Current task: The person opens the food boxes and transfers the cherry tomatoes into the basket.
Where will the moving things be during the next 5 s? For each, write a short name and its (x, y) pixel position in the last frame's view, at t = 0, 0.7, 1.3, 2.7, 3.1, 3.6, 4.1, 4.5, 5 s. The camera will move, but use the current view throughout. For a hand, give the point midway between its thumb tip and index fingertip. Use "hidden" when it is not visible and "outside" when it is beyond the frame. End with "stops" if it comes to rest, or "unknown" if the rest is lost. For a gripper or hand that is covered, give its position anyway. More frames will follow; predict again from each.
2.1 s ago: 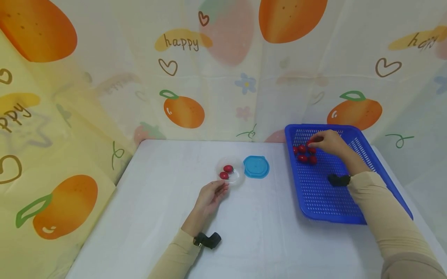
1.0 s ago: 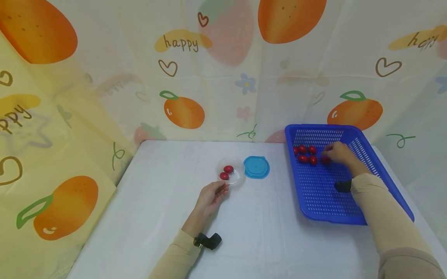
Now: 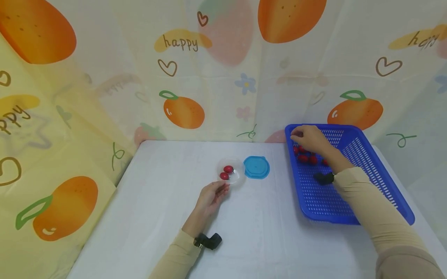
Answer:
red cherry tomato: (228, 169) (228, 169) (228, 169) hidden hidden (229, 165) (238, 154) (258, 143) (285, 134)
right hand: (287, 137) (248, 146) (227, 160) (223, 174) (224, 175) (225, 169) (231, 158) (249, 146) (274, 137)

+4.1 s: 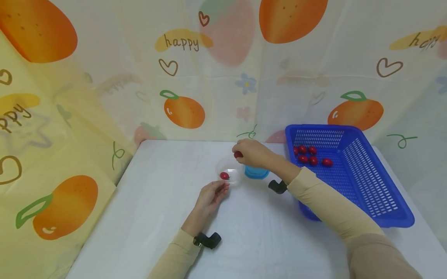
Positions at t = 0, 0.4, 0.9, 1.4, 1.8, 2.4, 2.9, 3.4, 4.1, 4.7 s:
red cherry tomato: (238, 154) (259, 143) (285, 135) (310, 131) (320, 138) (325, 146) (322, 153) stops
right hand: (231, 158) (250, 146) (275, 137) (299, 134) (312, 139) (316, 149) (314, 152) (308, 136) (278, 130) (249, 140)

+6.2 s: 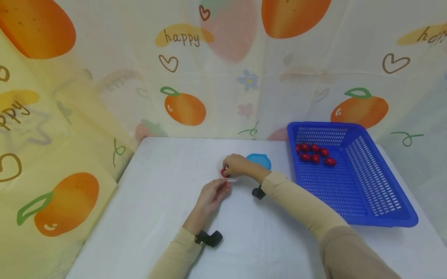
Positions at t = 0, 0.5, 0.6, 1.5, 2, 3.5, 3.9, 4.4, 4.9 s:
red cherry tomato: (225, 173) (225, 170) (224, 168) (235, 158) (251, 151) (304, 148) (305, 158) (305, 163) (304, 165)
right hand: (220, 172) (219, 172) (219, 170) (229, 160) (245, 152) (300, 148) (299, 160) (298, 164) (296, 165)

